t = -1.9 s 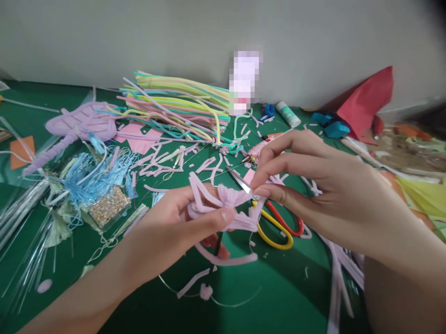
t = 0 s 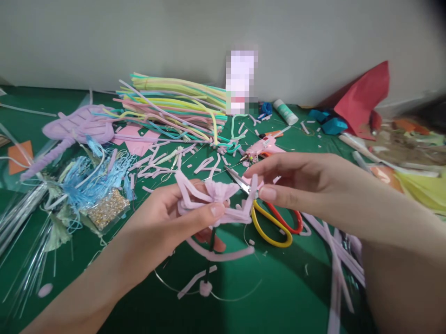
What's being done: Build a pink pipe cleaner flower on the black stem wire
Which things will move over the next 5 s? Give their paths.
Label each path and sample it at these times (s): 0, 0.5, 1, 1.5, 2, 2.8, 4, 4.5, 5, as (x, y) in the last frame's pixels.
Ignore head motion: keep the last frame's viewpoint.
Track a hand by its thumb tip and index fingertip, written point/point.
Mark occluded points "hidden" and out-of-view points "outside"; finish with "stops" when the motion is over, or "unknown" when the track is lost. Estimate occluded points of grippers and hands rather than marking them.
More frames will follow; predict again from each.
left hand: (237, 206)/(226, 211) (235, 216)/(228, 213) (233, 221)/(227, 217) (228, 211)/(222, 209) (232, 218)/(224, 223) (224, 205)/(224, 213) (229, 210)/(229, 213) (236, 218)/(231, 215) (234, 213)/(230, 213)
right hand: (253, 197)/(249, 184) (255, 178)/(263, 183) (255, 192)/(269, 195) (262, 187)/(274, 197) (267, 171)/(269, 182) (265, 179)/(266, 172) (235, 192)/(238, 197) (236, 198)/(234, 196) (238, 197)/(236, 183)

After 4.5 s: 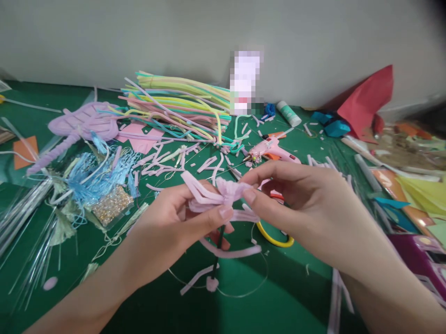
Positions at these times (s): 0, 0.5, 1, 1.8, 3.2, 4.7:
pink pipe cleaner flower on black stem and wire frame: (223, 221) (224, 221) (223, 221) (222, 223) (212, 212) (213, 217)
pink hot glue gun: (270, 148) (270, 148) (270, 148) (270, 148) (298, 125) (287, 136)
left hand: (242, 216)/(236, 213) (240, 211)/(236, 211) (238, 213)/(234, 210) (243, 213)/(233, 209) (223, 197)/(217, 200) (226, 202)/(222, 207)
right hand: (241, 197)/(239, 194) (244, 195)/(241, 182) (249, 181)/(251, 194) (233, 195)/(239, 203) (291, 154)/(311, 145) (290, 157)/(310, 158)

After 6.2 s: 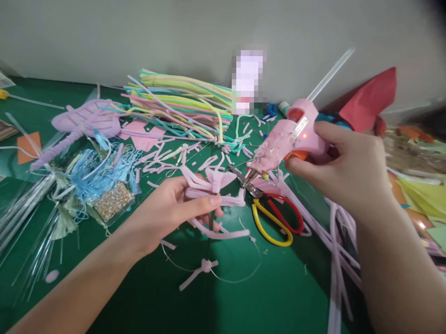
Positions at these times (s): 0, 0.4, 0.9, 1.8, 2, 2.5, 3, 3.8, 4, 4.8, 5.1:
pink hot glue gun: (289, 139) (302, 130) (278, 143) (276, 143) (304, 129) (288, 143) (311, 130) (300, 131) stops
right hand: (295, 160)/(328, 161) (300, 153)/(341, 158) (285, 161)/(304, 161) (282, 162)/(299, 163) (300, 153)/(335, 155) (306, 154)/(305, 144) (317, 154)/(322, 142) (304, 152)/(321, 150) (304, 151)/(323, 151) (304, 151)/(314, 141) (304, 152)/(316, 146)

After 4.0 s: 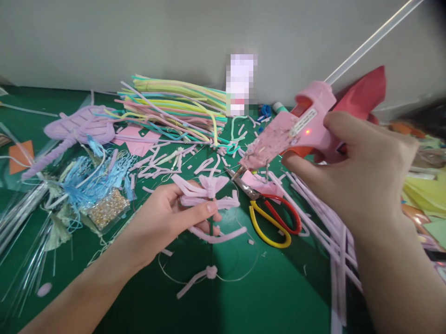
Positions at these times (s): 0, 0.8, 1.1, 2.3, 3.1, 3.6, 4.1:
pink hot glue gun: (293, 133) (291, 134) (292, 134) (296, 133) (295, 132) (294, 132) (283, 144)
right hand: (297, 152)/(316, 152) (297, 152)/(306, 142) (297, 153)/(308, 147) (300, 154)/(306, 137) (300, 151)/(308, 144) (299, 152)/(308, 142) (295, 158)/(315, 157)

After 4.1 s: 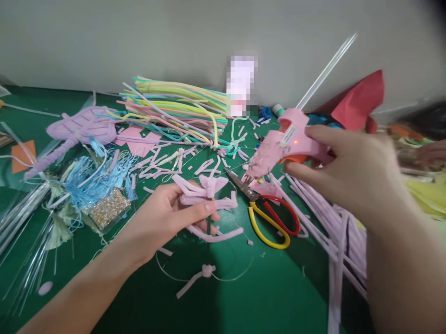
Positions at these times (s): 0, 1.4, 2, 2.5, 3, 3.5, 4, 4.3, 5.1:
pink pipe cleaner flower on black stem and wire frame: (209, 216) (212, 218) (207, 223) (202, 224) (200, 225) (202, 232) (200, 231) (203, 233) (208, 238)
pink hot glue gun: (282, 146) (274, 153) stops
left hand: (220, 204)/(215, 208) (227, 211)/(217, 206) (217, 211)/(215, 185) (209, 206)/(205, 188) (208, 215)/(203, 189) (207, 210)/(205, 196) (206, 209)/(203, 195) (208, 213)/(207, 198) (220, 223)/(214, 202)
right hand: (294, 159)/(314, 159) (241, 203)/(236, 205) (236, 223)/(228, 235) (230, 234)/(216, 232) (235, 227)/(225, 230) (248, 208)/(226, 214) (237, 204)/(243, 196) (238, 204)/(237, 197) (235, 211)/(235, 212)

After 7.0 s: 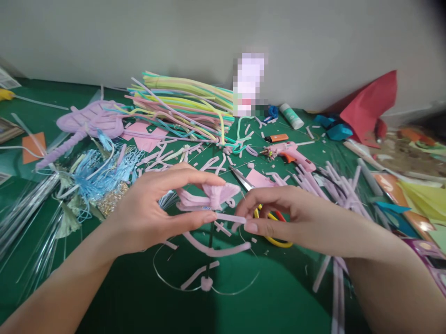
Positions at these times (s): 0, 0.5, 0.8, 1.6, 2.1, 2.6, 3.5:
pink pipe cleaner flower on black stem and wire frame: (213, 223) (213, 225) (213, 223) (213, 225) (212, 225) (211, 222) (181, 220)
left hand: (212, 212)/(222, 186) (212, 206)/(222, 190) (212, 208)/(225, 189) (214, 210)/(225, 191) (213, 208)/(225, 192) (210, 203)/(220, 183) (200, 186)/(198, 190)
right hand: (243, 228)/(239, 227) (252, 220)/(249, 220) (243, 193)/(244, 197) (237, 218)/(235, 203) (287, 158)/(292, 165) unknown

